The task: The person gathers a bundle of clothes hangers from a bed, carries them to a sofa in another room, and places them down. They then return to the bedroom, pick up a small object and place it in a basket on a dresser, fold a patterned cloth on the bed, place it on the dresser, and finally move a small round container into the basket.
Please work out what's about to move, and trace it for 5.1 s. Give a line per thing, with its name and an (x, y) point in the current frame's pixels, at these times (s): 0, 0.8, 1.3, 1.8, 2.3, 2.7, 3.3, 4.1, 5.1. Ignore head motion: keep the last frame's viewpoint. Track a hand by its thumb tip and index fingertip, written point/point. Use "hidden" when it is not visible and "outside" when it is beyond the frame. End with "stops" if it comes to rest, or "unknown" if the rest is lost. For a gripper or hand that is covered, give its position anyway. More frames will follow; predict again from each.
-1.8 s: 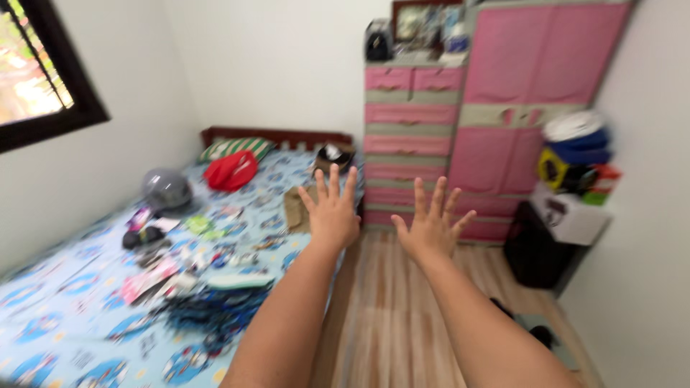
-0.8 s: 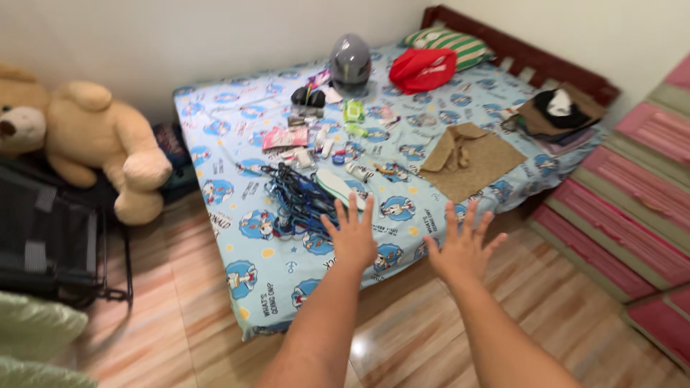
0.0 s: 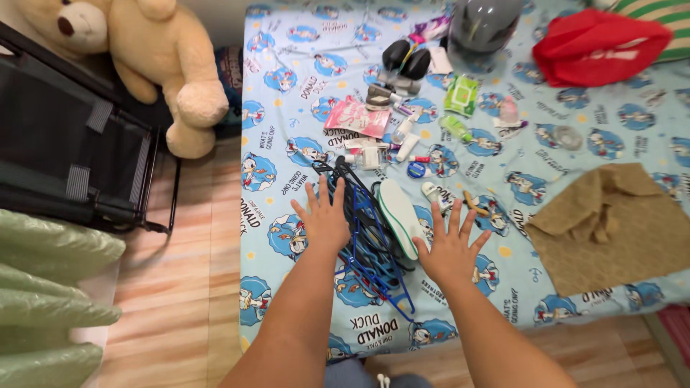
bundle of blue and black clothes hangers: (364, 237) (342, 195) (341, 202) (343, 200) (348, 201) (352, 199) (353, 204) (352, 202) (352, 189)
pale green insoles: (400, 218) (389, 187) (390, 184) (412, 163) (412, 146) stops
left hand: (343, 224)/(339, 180) (355, 203)/(347, 203) (364, 213)/(351, 212) (367, 209)/(353, 207) (371, 215)/(366, 211) (404, 218)/(402, 212) (375, 224)/(372, 220) (344, 238)/(338, 234) (408, 181)/(403, 172)
right hand: (415, 239)/(436, 204) (388, 224)/(407, 199) (395, 221)/(406, 199) (429, 198)/(430, 175) (403, 189)/(399, 190) (419, 170)/(417, 155) (426, 176)/(415, 175) (425, 171)/(426, 172) (412, 185)/(408, 179)

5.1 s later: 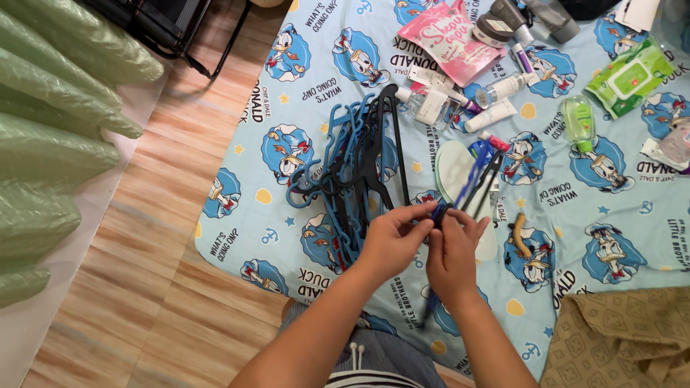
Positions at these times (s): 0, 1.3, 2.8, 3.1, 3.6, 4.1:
bundle of blue and black clothes hangers: (361, 183) (417, 192) (403, 198) stops
left hand: (431, 223)/(435, 206) (391, 202)/(385, 187) (398, 203)/(394, 195) (385, 198)/(383, 192) (319, 175)/(304, 172) (389, 202)/(379, 199)
right hand: (434, 230)/(435, 218) (402, 217)/(404, 212) (399, 218)/(405, 201) (388, 215)/(396, 206) (396, 211)/(401, 207) (402, 210)/(405, 203)

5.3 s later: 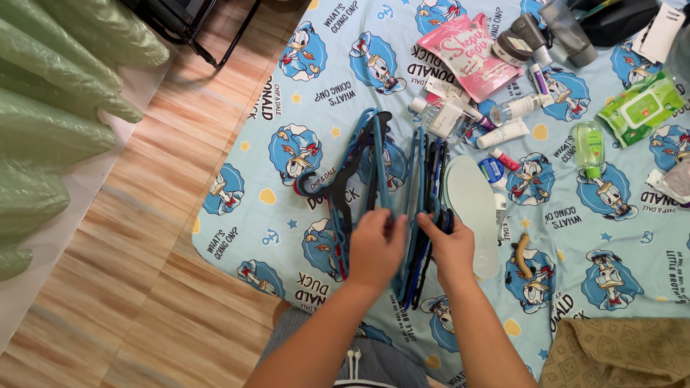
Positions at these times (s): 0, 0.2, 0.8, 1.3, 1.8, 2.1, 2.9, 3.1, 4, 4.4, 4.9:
bundle of blue and black clothes hangers: (420, 210) (421, 211) (420, 213) (419, 210) (412, 207) (404, 208) (403, 211) (406, 212) (529, 286) outside outside
left hand: (404, 217)/(392, 215) (419, 231)/(407, 230) (408, 224)/(406, 213) (309, 180)/(289, 180) (343, 186)/(327, 167) (416, 199)/(404, 172) (442, 226)/(420, 177) (439, 229)/(425, 181) (620, 334)/(626, 230) outside outside
right hand: (421, 217)/(426, 219) (434, 212)/(427, 218) (417, 217)/(418, 222) (422, 210)/(419, 216) (413, 211)/(413, 213) (416, 213)/(418, 214) (441, 221)/(436, 216) (439, 222)/(429, 219) (564, 269)/(527, 241) outside outside

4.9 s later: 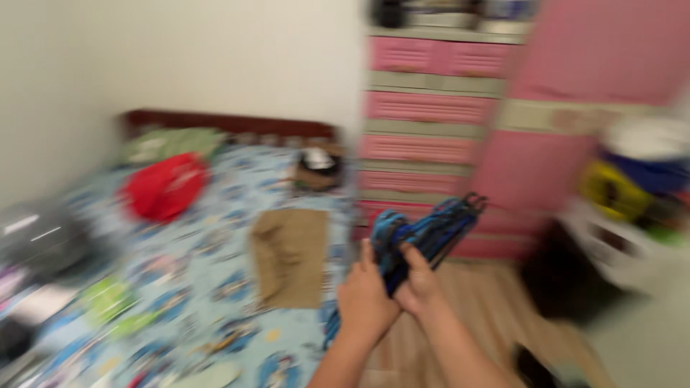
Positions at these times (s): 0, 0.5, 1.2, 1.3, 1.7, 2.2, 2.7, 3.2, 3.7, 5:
bundle of blue and black clothes hangers: (408, 253) (651, 352) outside outside outside outside hidden hidden hidden hidden
left hand: (399, 295)/(361, 239) outside/(572, 329) outside outside outside outside unknown
right hand: (402, 243)/(387, 236) (621, 330)/(594, 315) outside outside outside unknown

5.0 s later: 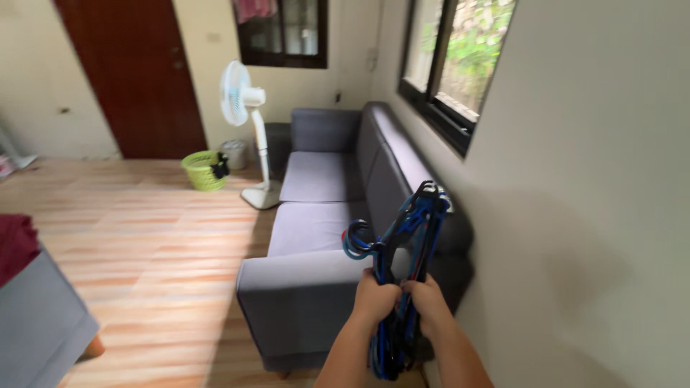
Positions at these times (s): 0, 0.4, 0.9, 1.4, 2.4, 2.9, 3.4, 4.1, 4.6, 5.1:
bundle of blue and black clothes hangers: (404, 269) (400, 198) (391, 172) (393, 175) (346, 230) (341, 245) (343, 236) (332, 198) (332, 198) hidden
left hand: (396, 290)/(385, 273) (392, 239)/(381, 228) (384, 231)/(375, 224) (385, 241)/(378, 236) (347, 285)/(338, 278) (344, 303)/(329, 293) (346, 296)/(329, 287) (314, 263)/(295, 240) (246, 282)/(206, 263) outside
right hand: (403, 287)/(403, 282) (397, 240)/(396, 236) (388, 232)/(390, 229) (389, 245)/(388, 240) (356, 288)/(359, 283) (353, 300)/(357, 297) (355, 286)/(379, 278) (317, 253)/(326, 231) (239, 272)/(238, 243) outside/(85, 382)

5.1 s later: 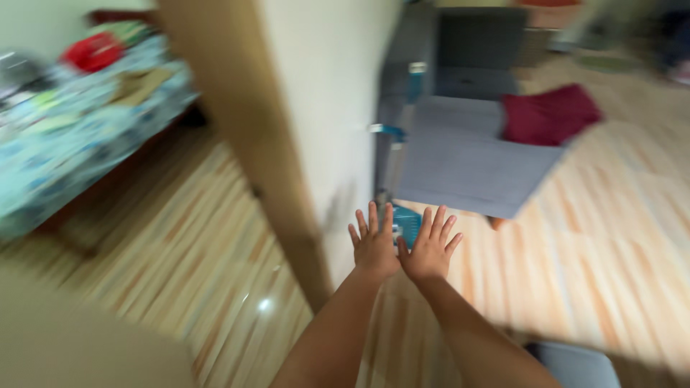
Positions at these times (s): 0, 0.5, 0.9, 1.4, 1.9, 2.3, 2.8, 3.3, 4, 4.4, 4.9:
pale green insoles: (52, 123) (52, 123) (52, 123) (52, 123) (52, 123) (52, 123) (52, 123) (52, 123) (52, 123) (52, 123) (62, 70)
left hand: (401, 250)/(386, 207) (270, 213)/(248, 177) (212, 210)/(169, 172) (163, 175)/(125, 134) (128, 136)/(88, 98) (83, 85)/(77, 78) (36, 56)/(33, 61) (46, 45)/(21, 19) (61, 34)/(36, 19) (60, 61)/(46, 61) (75, 81)/(77, 90)
right hand: (398, 240)/(431, 210) (268, 208)/(279, 165) (213, 207)/(203, 164) (188, 167)/(177, 130) (149, 132)/(151, 126) (113, 87)/(112, 72) (64, 58)/(54, 34) (70, 37)/(57, 15) (86, 30)/(74, 15) (79, 47)/(76, 39) (75, 66)/(76, 62)

